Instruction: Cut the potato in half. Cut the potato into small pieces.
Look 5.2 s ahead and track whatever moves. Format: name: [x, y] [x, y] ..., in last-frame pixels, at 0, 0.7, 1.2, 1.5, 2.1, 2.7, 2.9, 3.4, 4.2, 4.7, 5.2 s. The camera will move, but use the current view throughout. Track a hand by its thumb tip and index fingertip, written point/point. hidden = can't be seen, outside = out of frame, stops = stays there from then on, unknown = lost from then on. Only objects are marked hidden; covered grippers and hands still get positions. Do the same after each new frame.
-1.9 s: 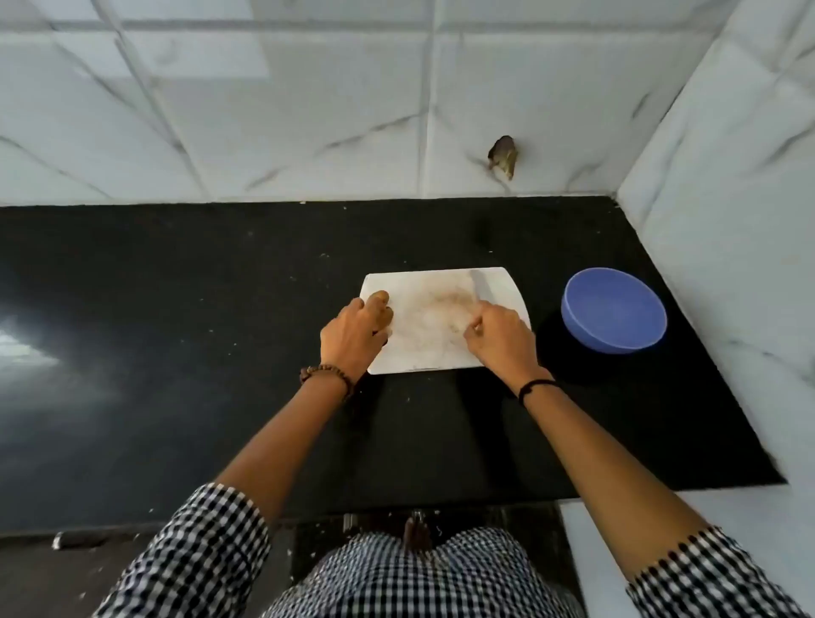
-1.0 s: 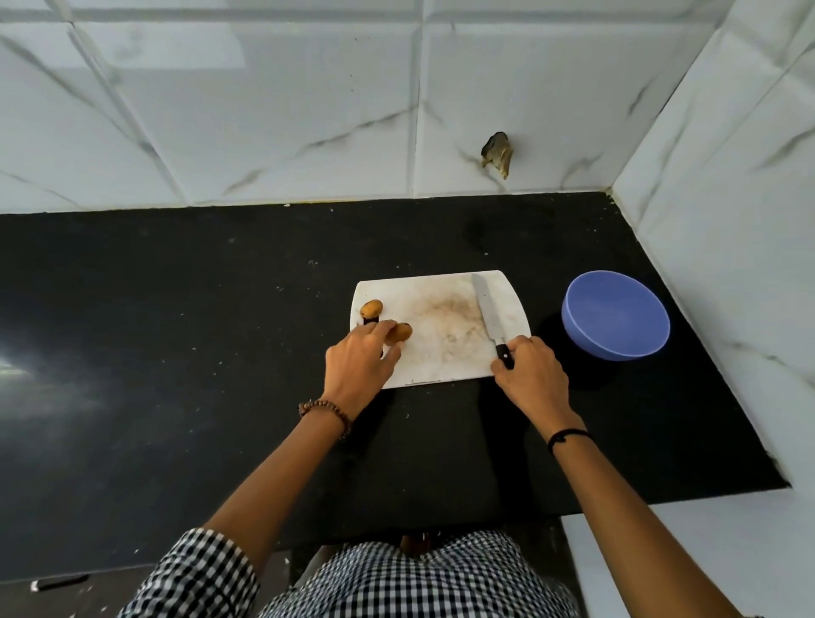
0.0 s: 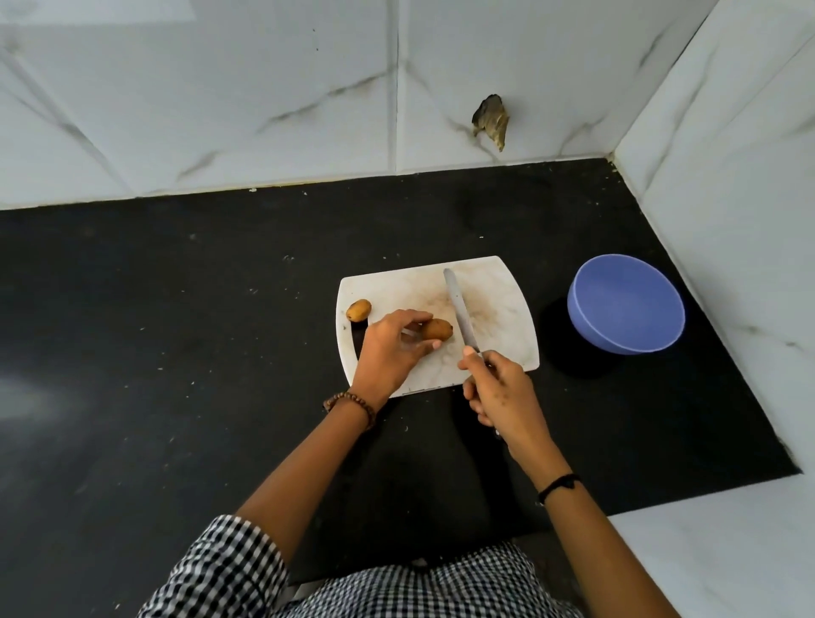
black-handled kitchen knife: [463, 321] [453, 329] [458, 327] [451, 330] [457, 328] [452, 328] [450, 328] [439, 310] [482, 381] [463, 288] [446, 271]
small brown potato: [437, 330] [438, 321] [436, 318] [435, 319] [436, 318] [438, 319] [437, 317] [438, 318] [440, 322] [429, 328] [445, 314]
potato half: hidden hidden hidden hidden hidden hidden hidden hidden hidden [417, 332] [415, 314]
left hand: [438, 342]/[430, 315] [441, 333]/[429, 308] [441, 331]/[430, 306] [440, 331]/[429, 306] [440, 331]/[429, 308] [440, 331]/[429, 308] [438, 329]/[430, 307] [438, 330]/[429, 308] [439, 335]/[434, 306] [411, 345]/[414, 320] [422, 322]/[410, 300]
right hand: [465, 347]/[458, 368] [457, 353]/[460, 368] [462, 352]/[452, 370] [458, 356]/[459, 374] [463, 356]/[470, 371] [460, 359]/[470, 369] [455, 358]/[468, 365] [443, 342]/[454, 339] [490, 405]/[503, 424] [452, 351]/[470, 325] [435, 323]/[454, 310]

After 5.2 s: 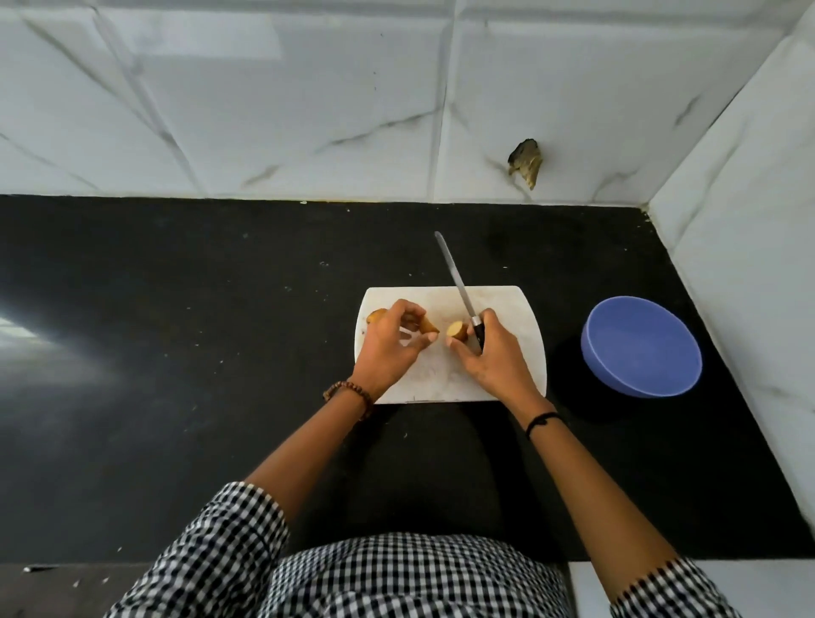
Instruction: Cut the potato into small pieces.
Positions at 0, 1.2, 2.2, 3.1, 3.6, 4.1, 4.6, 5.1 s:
black-handled kitchen knife: [462, 291] [481, 305] [481, 333] [471, 324] [488, 375] [518, 357] [479, 295] [487, 284]
small brown potato: [457, 331] [470, 337] [472, 336] [471, 337] [472, 338] [472, 339] [472, 335] [473, 326]
potato half: [428, 326] hidden [410, 306] stops
left hand: [434, 334]/[425, 313] [460, 338]/[456, 322] [469, 333]/[469, 319] [459, 329]/[466, 327] [467, 332]/[463, 327] [468, 337]/[462, 331] [461, 339]/[462, 328] [445, 320]/[428, 329]
right hand: [446, 338]/[466, 328] [483, 322]/[492, 330] [483, 356]/[486, 373] [468, 358]/[481, 342] [491, 400]/[497, 406] [516, 382]/[532, 404] [473, 348]/[486, 330] [462, 330]/[486, 321]

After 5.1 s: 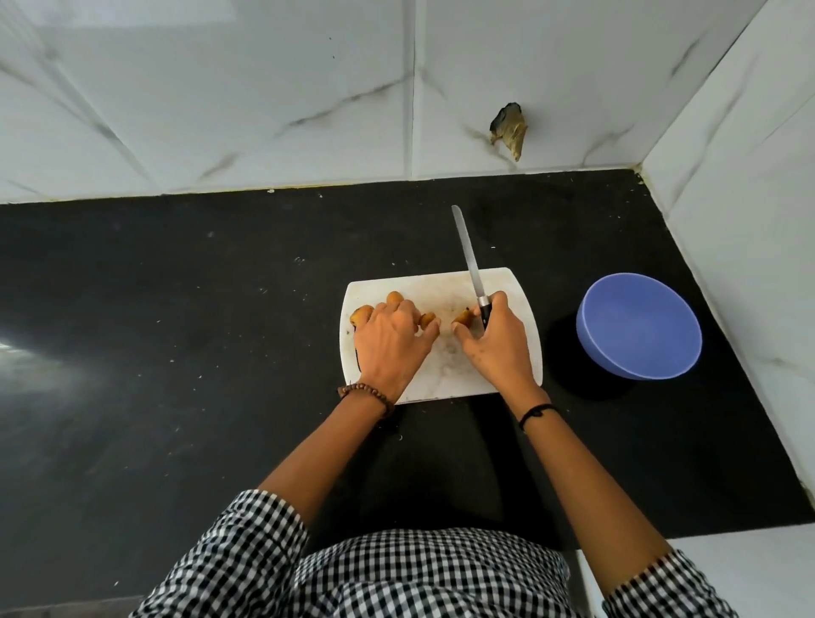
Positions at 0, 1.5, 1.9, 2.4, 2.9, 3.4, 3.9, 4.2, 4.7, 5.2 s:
black-handled kitchen knife: [475, 273] [484, 304] [480, 319] [478, 326] [471, 322] [470, 315] [462, 307] [478, 338] [500, 363] [520, 340]
small potato chunk: [427, 320] [412, 309] stops
left hand: [434, 315]/[417, 325] [468, 332]/[461, 321] [469, 333]/[457, 315] [466, 332]/[466, 325] [463, 331]/[463, 325] [463, 324]/[462, 319] [462, 327]/[464, 324] [464, 326]/[462, 324] [463, 327]/[462, 317] [464, 333]/[476, 310]
right hand: [452, 323]/[476, 312] [486, 325]/[486, 337] [483, 348]/[486, 352] [481, 355]/[488, 359] [476, 365]/[492, 347] [477, 353]/[496, 327] [470, 343]/[484, 316] [487, 367]/[501, 341] [516, 392]/[524, 395] [521, 364]/[531, 381]

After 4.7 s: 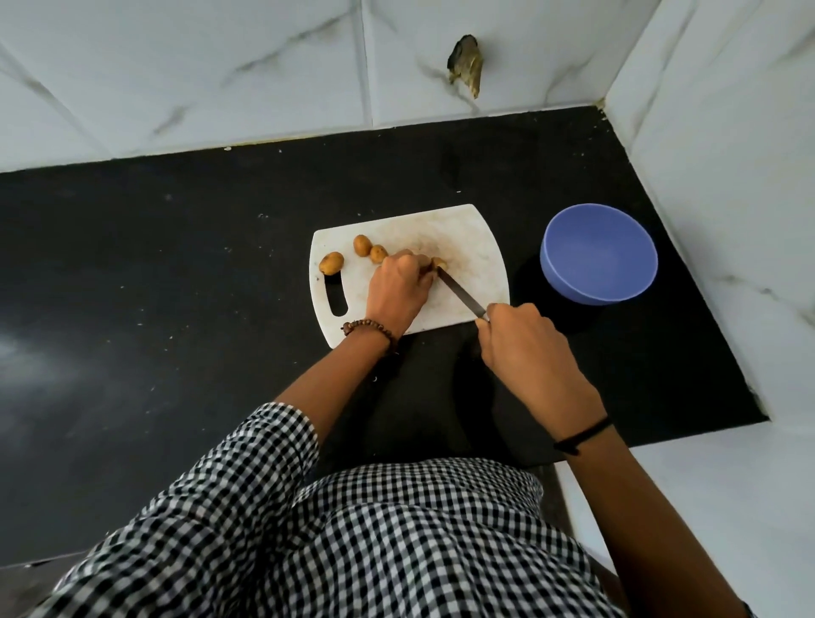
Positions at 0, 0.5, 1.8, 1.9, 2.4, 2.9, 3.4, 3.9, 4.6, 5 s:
black-handled kitchen knife: [465, 297] [482, 271] [428, 226] [430, 225] [452, 226] [449, 244] [457, 245] [454, 244] stops
left hand: [430, 269]/[429, 261] [432, 275]/[443, 253] [426, 269]/[427, 257] [426, 270]/[426, 259] [436, 267]/[430, 254] [446, 266]/[438, 255] [440, 261]/[441, 250] stops
right hand: [481, 322]/[489, 326] [484, 294]/[495, 311] [434, 270]/[443, 258] [434, 270]/[443, 256] [450, 252]/[457, 263] [458, 269]/[457, 273] [464, 273]/[462, 275] [458, 274]/[456, 276] [457, 277]/[461, 275] [446, 292]/[468, 253]

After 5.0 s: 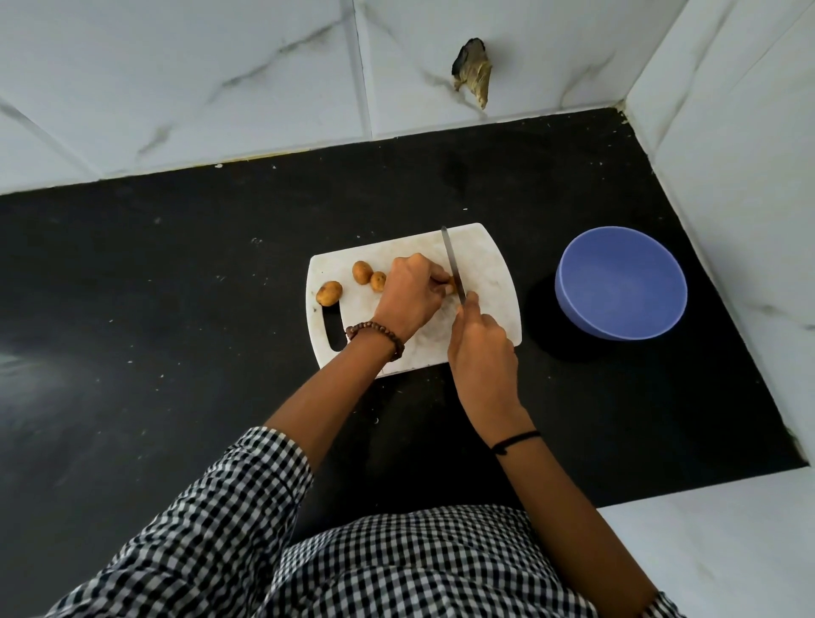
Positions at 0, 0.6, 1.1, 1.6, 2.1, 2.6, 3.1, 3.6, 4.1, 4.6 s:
black-handled kitchen knife: [456, 273] [451, 267] [468, 314] [488, 330] [497, 285] [471, 273] [459, 272] [457, 273] [450, 261] [452, 289]
left hand: [444, 285]/[449, 276] [444, 285]/[452, 280] [446, 285]/[449, 279] [442, 288]/[446, 273] [456, 272]/[447, 268] [424, 258]/[432, 262] [443, 269]/[445, 268] stops
right hand: [452, 325]/[475, 282] [451, 319]/[475, 274] [477, 357]/[493, 316] [503, 359]/[504, 358] [504, 306]/[500, 303] [477, 295]/[470, 297] [464, 296]/[461, 304] [458, 300]/[458, 304] [451, 294]/[464, 277] [452, 328]/[468, 296]

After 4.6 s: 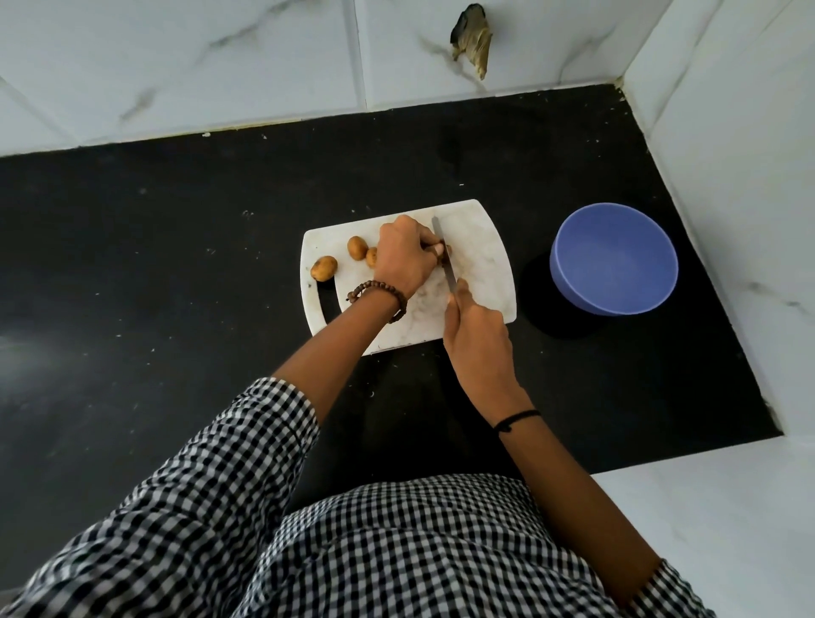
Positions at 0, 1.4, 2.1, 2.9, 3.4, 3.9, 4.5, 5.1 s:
black-handled kitchen knife: [448, 265] [458, 209] [479, 184] [409, 235] [443, 230] [430, 275] [426, 272] [441, 308]
small brown potato: [443, 251] hidden [416, 282] [413, 279] [426, 280] stops
thin potato slices: hidden [442, 251] [467, 231] stops
left hand: [434, 245]/[436, 243] [421, 252]/[430, 241] [436, 228]/[449, 212] [387, 276]/[394, 257] [418, 289]/[412, 266] [418, 284]/[418, 274] stops
right hand: [448, 303]/[463, 272] [432, 267]/[459, 244] [460, 243]/[481, 218] [403, 277]/[420, 258] [436, 280]/[449, 257] [441, 303]/[443, 284] [436, 321]/[448, 278] [458, 347]/[465, 307]

